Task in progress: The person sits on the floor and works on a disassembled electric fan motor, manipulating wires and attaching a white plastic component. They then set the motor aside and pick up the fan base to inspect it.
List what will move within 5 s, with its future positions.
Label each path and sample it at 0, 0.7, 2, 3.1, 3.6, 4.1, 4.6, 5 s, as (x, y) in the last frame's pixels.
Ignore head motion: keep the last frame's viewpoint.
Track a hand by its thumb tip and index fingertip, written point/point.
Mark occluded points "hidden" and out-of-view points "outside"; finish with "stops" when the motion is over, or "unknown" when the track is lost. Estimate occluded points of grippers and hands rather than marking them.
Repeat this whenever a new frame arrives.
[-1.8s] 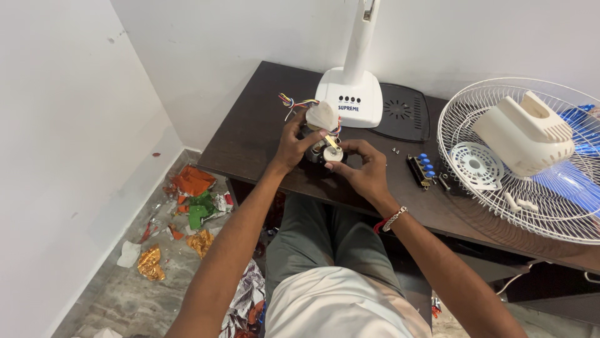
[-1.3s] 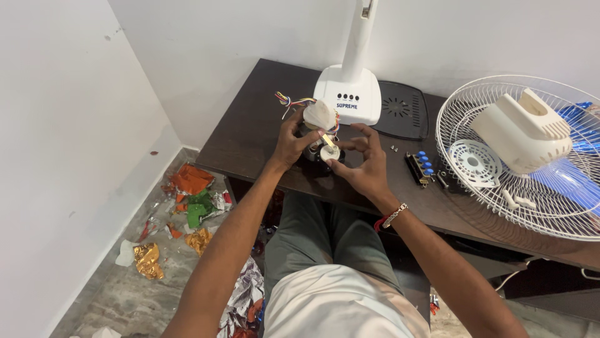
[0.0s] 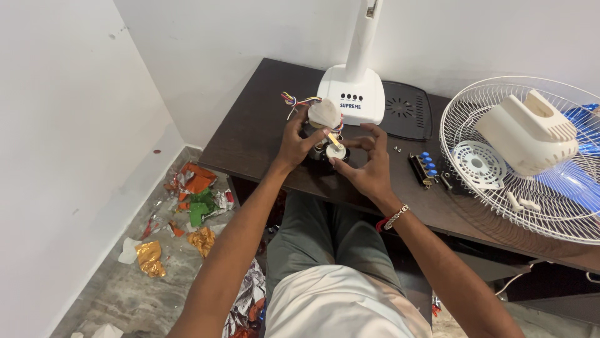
left hand: (327, 131)/(323, 110) (323, 140)/(322, 110) (327, 138)/(324, 111) (336, 139)/(328, 111) (337, 142)/(328, 112) stops
right hand: (333, 160)/(362, 126) (345, 119)/(353, 85) (333, 119)/(345, 109) (335, 163)/(340, 142) stops

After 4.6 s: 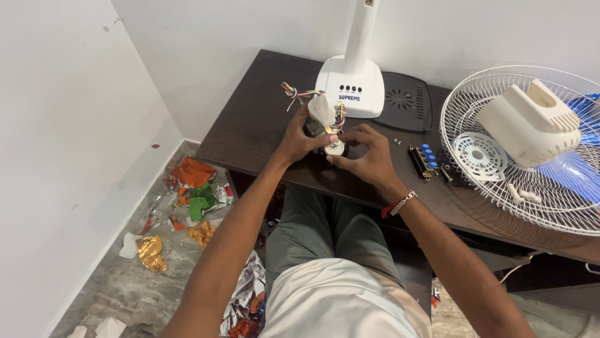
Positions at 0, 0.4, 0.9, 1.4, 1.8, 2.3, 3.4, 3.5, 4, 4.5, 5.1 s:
switch assembly with blue buttons: (424, 161) (424, 161) (424, 161) (424, 161) (424, 161) (424, 161) (424, 161) (424, 161) (415, 164) stops
left hand: (332, 140)/(326, 103) (334, 140)/(325, 104) (333, 141)/(325, 104) (335, 137)/(322, 101) (334, 136)/(321, 99) (334, 132)/(327, 103) (337, 128)/(324, 105) stops
right hand: (330, 160)/(338, 140) (331, 159)/(339, 138) (332, 159)/(337, 136) (333, 155)/(341, 136) (332, 156)/(339, 134) (333, 158)/(337, 136) (433, 125)/(431, 115) (434, 137)/(436, 129) (420, 147)/(427, 144) (437, 144)/(427, 138) (433, 129)/(423, 122)

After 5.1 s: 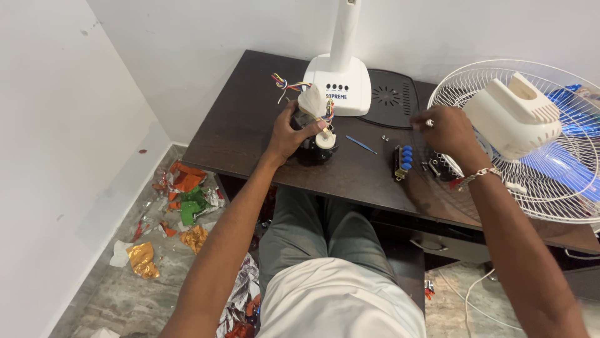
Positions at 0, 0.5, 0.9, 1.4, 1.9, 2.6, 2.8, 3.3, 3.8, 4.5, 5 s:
small metal screw: (429, 123) (362, 120) (332, 126) (331, 132) stops
right hand: (419, 125)/(410, 119) (365, 129)/(365, 121) (336, 130)/(335, 123) (337, 132)/(336, 124) (341, 136)/(333, 125) (332, 133)/(320, 126) (330, 134)/(326, 126) (339, 134)/(330, 127) stops

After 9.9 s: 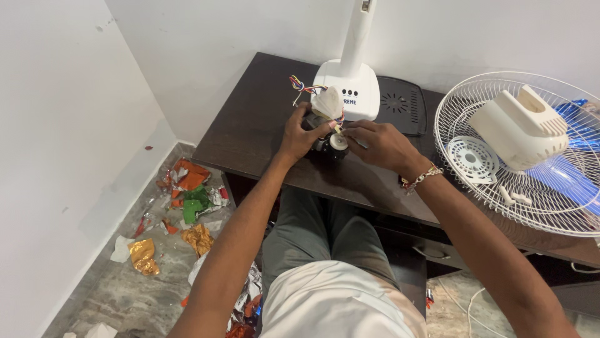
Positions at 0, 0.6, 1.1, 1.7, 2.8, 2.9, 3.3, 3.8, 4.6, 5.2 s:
right hand: (350, 145)/(346, 135) (346, 135)/(340, 126) (347, 138)/(341, 131) (347, 138)/(339, 125) (351, 137)/(343, 132) (351, 138)/(343, 132) (350, 138)/(347, 132) (344, 135)/(340, 128) stops

